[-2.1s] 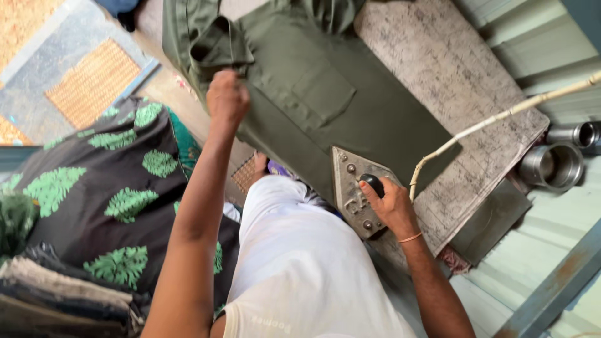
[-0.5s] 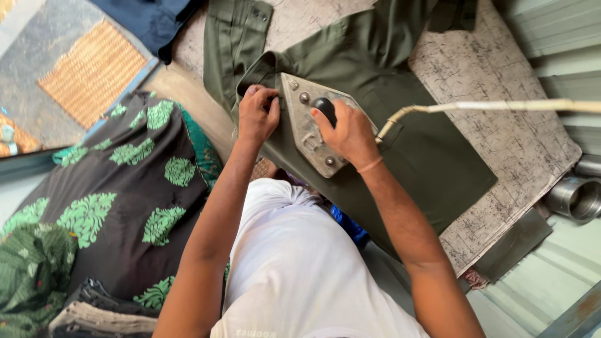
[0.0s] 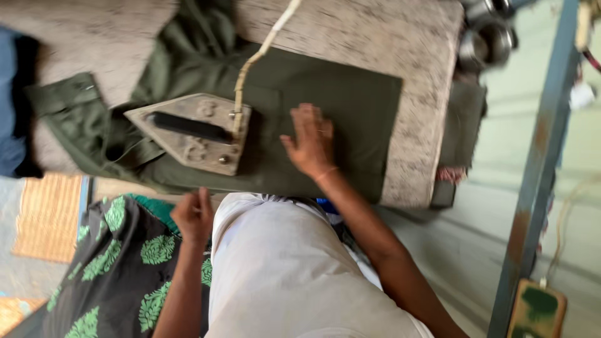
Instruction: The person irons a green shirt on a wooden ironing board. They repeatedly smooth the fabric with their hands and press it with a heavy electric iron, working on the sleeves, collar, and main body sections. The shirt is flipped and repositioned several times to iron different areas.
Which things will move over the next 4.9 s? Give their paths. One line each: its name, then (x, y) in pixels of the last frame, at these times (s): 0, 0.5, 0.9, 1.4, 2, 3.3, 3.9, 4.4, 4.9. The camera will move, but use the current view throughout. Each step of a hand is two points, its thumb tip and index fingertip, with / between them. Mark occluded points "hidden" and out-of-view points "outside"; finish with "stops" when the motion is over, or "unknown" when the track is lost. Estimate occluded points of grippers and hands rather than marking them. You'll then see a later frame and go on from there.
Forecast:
heavy metal electric iron: (194, 131) (194, 131) (194, 131) (194, 131) (148, 132) (356, 160) (387, 186) (412, 173) (426, 118)
left hand: (205, 188)/(204, 197) (347, 145)/(329, 111) (356, 150)/(341, 114) (267, 210)/(253, 194) (122, 121)/(114, 114) (270, 138)/(247, 111) (269, 146)/(245, 122) (272, 164)/(243, 139) (271, 149)/(242, 121)
right hand: (283, 139)/(293, 114) (369, 146)/(390, 129) (386, 162)/(403, 146) (383, 152)/(412, 137) (115, 135)/(115, 111) (362, 153)/(367, 160) (424, 188)/(402, 192) (443, 165)/(423, 175) (450, 98)/(450, 108)

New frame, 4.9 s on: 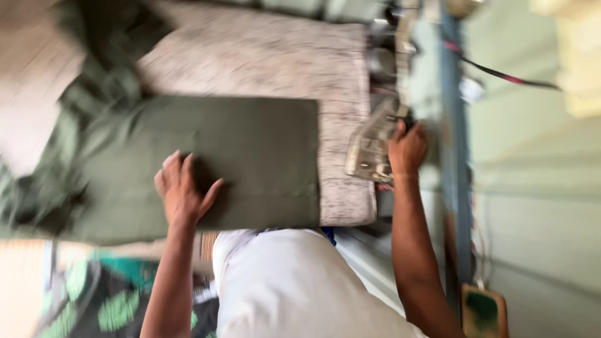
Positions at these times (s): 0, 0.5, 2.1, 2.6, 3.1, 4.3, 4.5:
olive green shirt: (178, 155) (178, 155) outside outside (183, 6) (247, 120) (226, 118)
heavy metal electric iron: (377, 146) (406, 122) stops
left hand: (218, 185)/(187, 160) (156, 201)/(154, 191) outside (129, 11)/(114, 6) (120, 32)/(99, 26) (160, 220)/(133, 211) (179, 231)/(177, 226)
right hand: (394, 125)/(398, 134) (286, 180)/(298, 164) unknown

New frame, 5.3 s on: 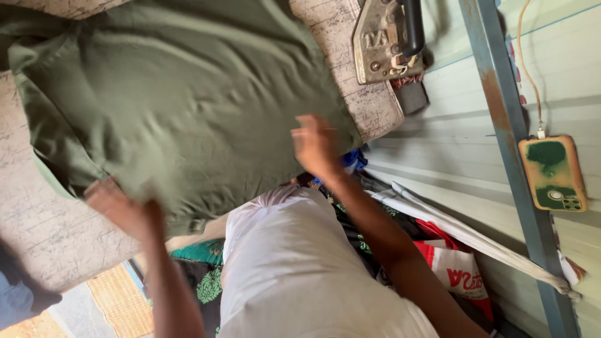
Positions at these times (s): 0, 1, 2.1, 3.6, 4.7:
olive green shirt: (183, 108) (209, 104) (194, 96) stops
heavy metal electric iron: (387, 39) (387, 39) (387, 39) (433, 30) (302, 161)
left hand: (146, 190)/(118, 186) (170, 154)/(147, 146) (204, 109)/(173, 94) (306, 150)/(306, 146) (240, 159)/(211, 139)
right hand: (300, 137)/(302, 123) outside (253, 80)/(258, 49) outside/(449, 13) (307, 175)/(317, 159)

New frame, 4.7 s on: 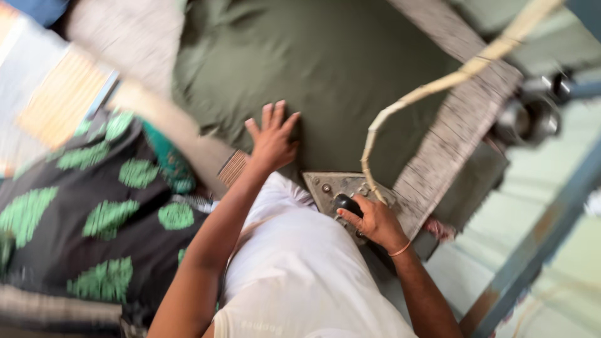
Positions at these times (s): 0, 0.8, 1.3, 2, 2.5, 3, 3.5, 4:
olive green shirt: (310, 80) (310, 63) (301, 65) stops
heavy metal electric iron: (347, 199) (244, 115) (191, 62) (242, 117) (328, 171) (331, 115) (329, 17) outside
left hand: (295, 149)/(295, 116) (161, 53)/(159, 57) (172, 124)/(174, 129) (213, 146)/(235, 140) (264, 139)/(252, 121) (247, 51)/(217, 22) outside outside
right hand: (339, 211)/(352, 207) (210, 103)/(233, 106) (153, 32)/(171, 41) (224, 96)/(233, 102) (323, 165)/(332, 174) (338, 99)/(345, 115) outside/(341, 0) outside

